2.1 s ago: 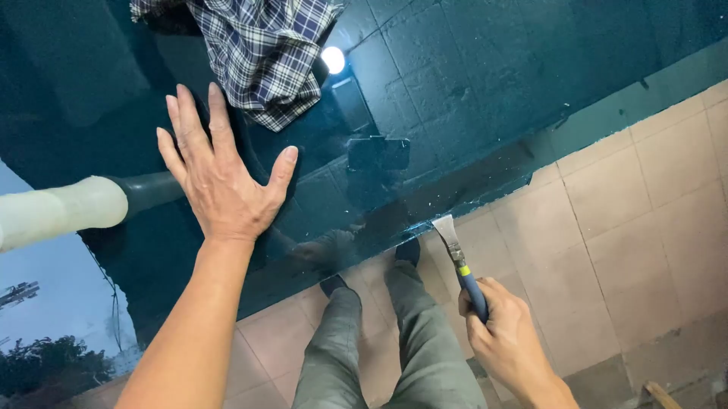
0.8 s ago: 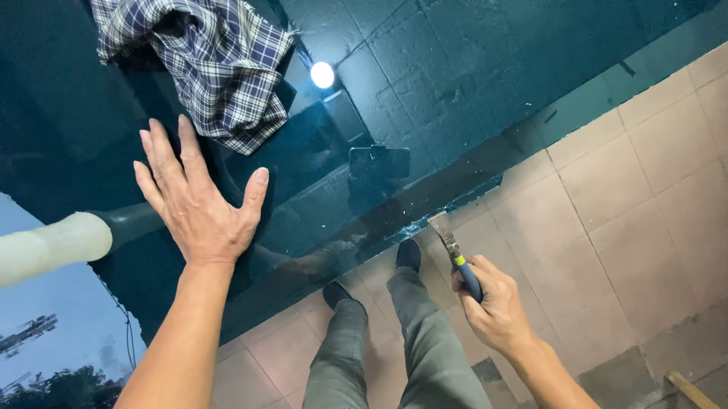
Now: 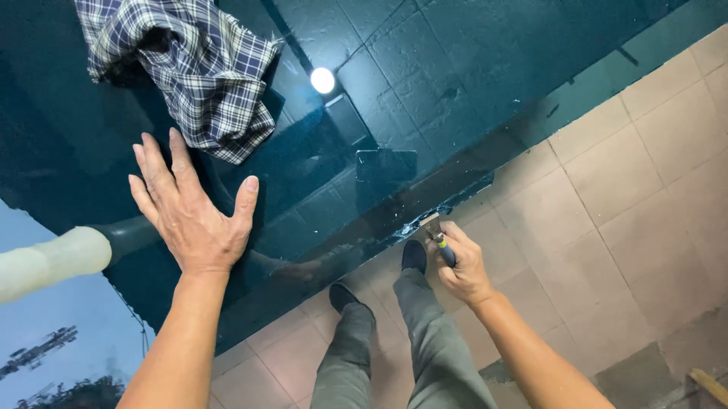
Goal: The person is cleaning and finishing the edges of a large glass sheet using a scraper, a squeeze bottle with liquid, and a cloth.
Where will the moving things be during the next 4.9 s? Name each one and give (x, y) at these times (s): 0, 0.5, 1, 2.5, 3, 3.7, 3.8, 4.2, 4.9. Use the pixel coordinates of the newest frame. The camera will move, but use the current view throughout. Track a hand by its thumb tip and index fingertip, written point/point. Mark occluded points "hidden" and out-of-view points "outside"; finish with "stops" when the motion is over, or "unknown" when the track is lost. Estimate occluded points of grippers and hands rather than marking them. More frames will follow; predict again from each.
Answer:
blue-handled flat-jaw glass pliers (scraper tool): (441, 243) (445, 248) (441, 264) (476, 257) (486, 245) (483, 238) (480, 235) (470, 225) (486, 227)
right hand: (438, 247)/(432, 251) (443, 263)/(431, 261) (453, 298)/(434, 286) (500, 297)/(477, 277) (502, 287)/(473, 265) (493, 272)/(486, 272) (485, 256)/(477, 260) (467, 239)/(459, 240) (487, 246)/(477, 247)

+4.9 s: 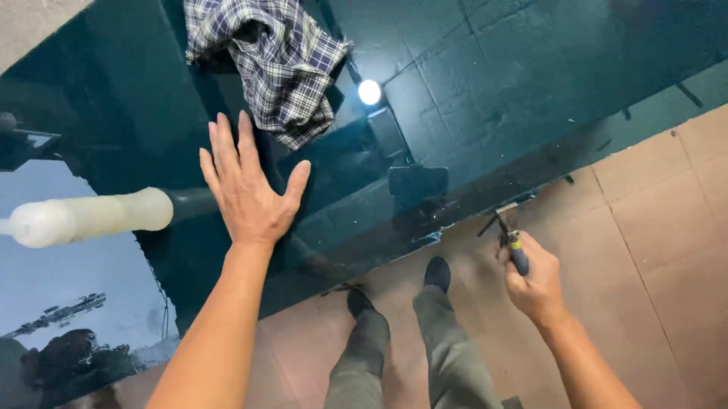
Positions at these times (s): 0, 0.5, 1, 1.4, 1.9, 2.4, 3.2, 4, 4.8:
blue-handled flat-jaw glass pliers (scraper tool): (515, 244) (531, 258) (549, 247) (556, 220) (578, 346) (431, 315) (408, 306) (406, 306) (482, 358)
blue and white plaid cloth: (276, 65) (276, 65) (276, 65) (276, 65) (276, 65) (276, 65) (276, 65) (276, 65) (343, 24)
left hand: (304, 161)/(244, 114) (305, 160)/(244, 115) (302, 158)/(242, 112) (301, 159)/(240, 111) (305, 162)/(244, 113) (307, 161)/(245, 115) (309, 159)/(248, 116) (307, 162)/(246, 117) (410, 96)/(380, 60)
right hand: (513, 263)/(503, 263) (550, 315)/(537, 321) (581, 301)/(577, 305) (617, 241)/(602, 263) outside (443, 361)/(421, 335) (415, 345)/(406, 344) (417, 345)/(408, 343) (486, 399)/(477, 387)

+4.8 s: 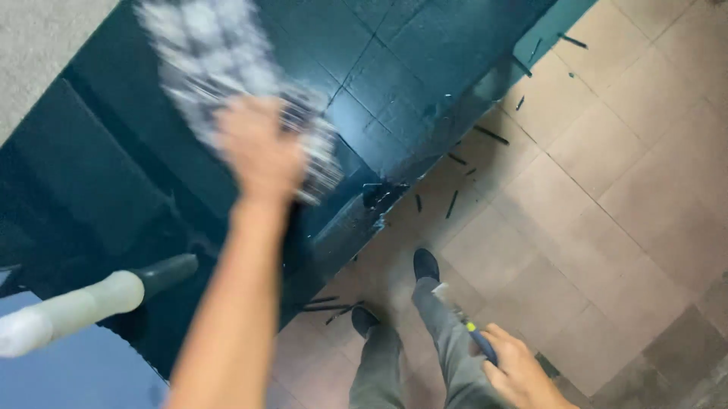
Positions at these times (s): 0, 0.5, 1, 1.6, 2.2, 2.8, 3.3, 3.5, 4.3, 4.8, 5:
blue-handled flat-jaw glass pliers (scraper tool): (470, 327) (514, 329) (483, 359) (441, 257) (441, 258) (388, 340) (361, 337) (360, 332) stops
blue and white plaid cloth: (233, 85) (395, 184) (343, 332) (258, 156) (257, 154) (262, 173) (277, 179) stops
left hand: (312, 123)/(276, 104) (346, 192)/(333, 171) (300, 313)/(306, 284) (210, 162)/(188, 157) (210, 164)/(191, 159) (235, 176)/(189, 167) (245, 193)/(208, 177) stops
right hand: (486, 364)/(475, 356) (530, 369)/(517, 362) (485, 400)/(470, 389) (460, 283)/(441, 272) (450, 277)/(442, 275) (401, 371)/(384, 355) (372, 368)/(359, 356) (372, 367)/(365, 360) (382, 366)/(376, 375) (378, 366)/(370, 375) (381, 368)/(376, 374)

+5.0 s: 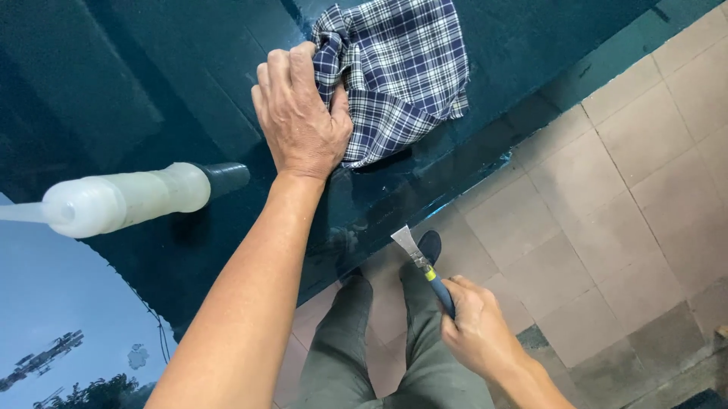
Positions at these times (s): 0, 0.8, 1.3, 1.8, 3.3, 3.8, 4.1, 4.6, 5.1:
blue-handled flat-jaw glass pliers (scraper tool): (430, 275) (424, 269) (423, 268) (422, 269) (426, 270) (428, 271) (428, 272) (450, 258) (448, 254)
right hand: (457, 314)/(452, 320) (442, 300)/(427, 295) (438, 297)/(422, 286) (429, 295)/(419, 287) (451, 308)/(443, 313) (459, 315)/(453, 318) (458, 314)/(451, 319) (469, 291)/(453, 288) (460, 279)/(451, 282)

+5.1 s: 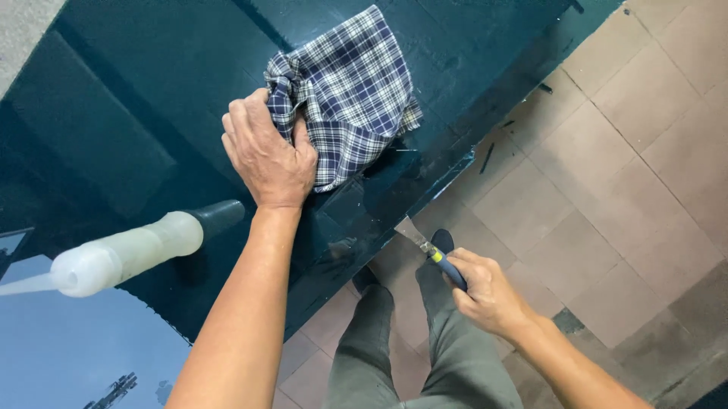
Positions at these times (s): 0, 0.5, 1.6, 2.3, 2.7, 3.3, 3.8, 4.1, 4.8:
blue-handled flat-jaw glass pliers (scraper tool): (437, 257) (436, 255) (439, 258) (440, 256) (449, 251) (453, 241) stops
right hand: (452, 280)/(444, 284) (451, 280)/(440, 280) (481, 299)/(474, 301) (466, 287)/(459, 293) (468, 281)/(455, 280) (471, 273)/(468, 278) (473, 271)/(454, 268) stops

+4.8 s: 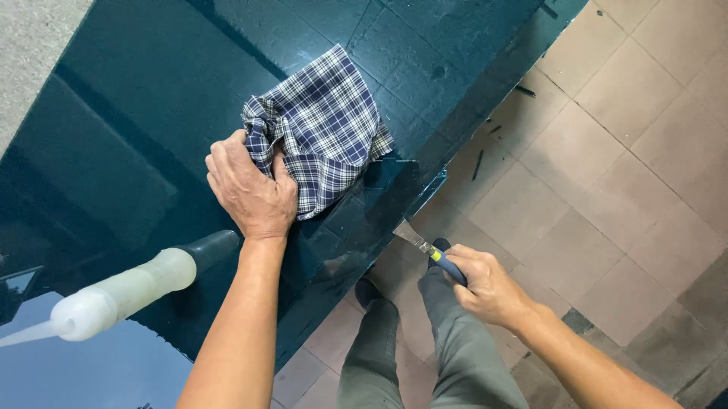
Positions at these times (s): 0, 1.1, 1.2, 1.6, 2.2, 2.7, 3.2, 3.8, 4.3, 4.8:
blue-handled flat-jaw glass pliers (scraper tool): (437, 256) (435, 254) (435, 255) (436, 257) (442, 257) (442, 257) (446, 255) (450, 245) (446, 244) (435, 265)
right hand: (458, 281)/(442, 280) (455, 279)/(442, 282) (456, 280)/(441, 283) (474, 290)/(469, 299) (486, 298)/(475, 303) (484, 296)/(472, 303) (473, 291)/(462, 293) (464, 269)/(465, 276) (465, 267)/(459, 273) (459, 293)/(442, 288)

